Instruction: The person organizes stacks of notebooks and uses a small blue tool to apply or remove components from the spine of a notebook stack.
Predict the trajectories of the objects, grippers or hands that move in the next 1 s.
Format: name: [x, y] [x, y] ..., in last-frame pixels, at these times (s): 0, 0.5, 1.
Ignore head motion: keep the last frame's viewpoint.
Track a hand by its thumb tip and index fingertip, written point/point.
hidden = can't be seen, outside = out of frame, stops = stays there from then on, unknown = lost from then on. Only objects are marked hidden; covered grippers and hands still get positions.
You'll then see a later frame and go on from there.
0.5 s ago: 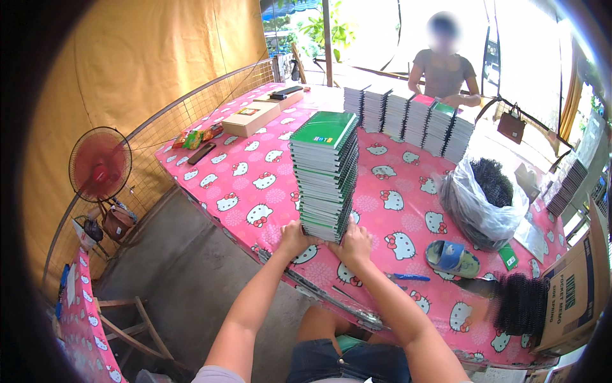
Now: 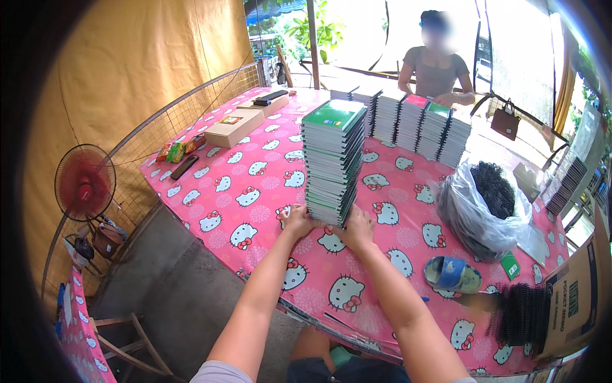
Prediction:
tall stack of green spiral notebooks: [333, 165] [347, 143] [350, 120]
left hand: [326, 225]/[314, 208] [319, 199]/[308, 181] [325, 209]/[320, 195]
right hand: [329, 230]/[352, 206] [335, 196]/[365, 173] [341, 164]/[367, 146]

